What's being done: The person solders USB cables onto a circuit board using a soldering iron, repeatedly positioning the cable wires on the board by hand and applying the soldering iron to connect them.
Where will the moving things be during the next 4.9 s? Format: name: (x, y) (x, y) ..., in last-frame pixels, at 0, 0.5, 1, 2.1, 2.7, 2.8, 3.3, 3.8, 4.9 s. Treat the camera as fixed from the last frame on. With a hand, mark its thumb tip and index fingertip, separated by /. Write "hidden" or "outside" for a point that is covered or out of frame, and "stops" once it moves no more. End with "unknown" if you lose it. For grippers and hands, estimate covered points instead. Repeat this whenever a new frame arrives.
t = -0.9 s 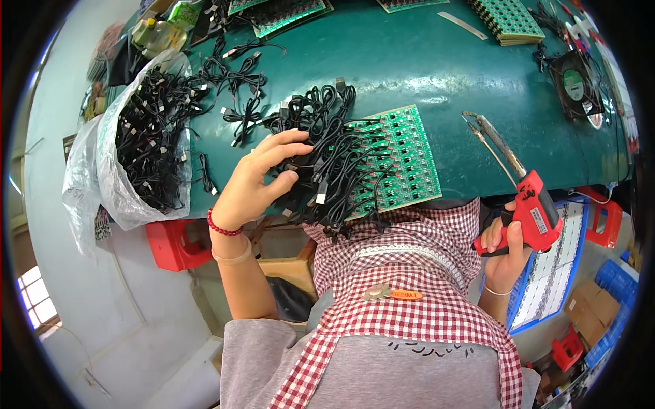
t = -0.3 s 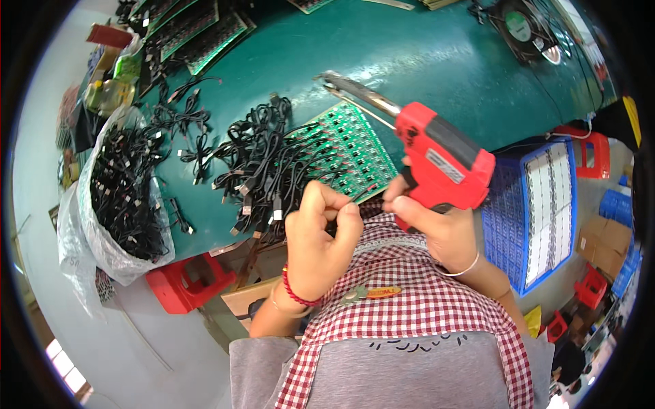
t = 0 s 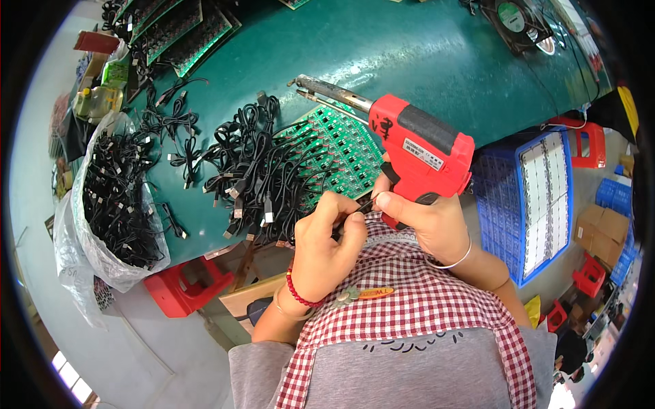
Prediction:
red soldering gun: (411, 145) (420, 157) (422, 150) hidden (526, 103) (471, 111) (414, 140) (409, 145) (465, 204)
black USB cable: (353, 213) (359, 214) (370, 207) hidden hidden hidden hidden hidden hidden
black USB cable: (188, 161) (188, 161) (188, 161) hidden (278, 241) (302, 256) (351, 211) (354, 211) (324, 161)
left hand: (356, 214)/(351, 215) (368, 210)/(360, 217) (369, 209)/(366, 221) (177, 146)/(163, 133) (225, 168)/(248, 177) (288, 181)/(308, 203) (361, 204)/(362, 210) (364, 207)/(358, 206) (331, 177)/(332, 176)
right hand: (381, 203)/(386, 159) (383, 206)/(381, 195) (386, 201)/(385, 188) (566, 30)/(566, 19) (491, 136)/(496, 98) (428, 161)/(434, 116) (379, 188)/(381, 174) (381, 199)/(381, 184) (451, 232)/(449, 216)

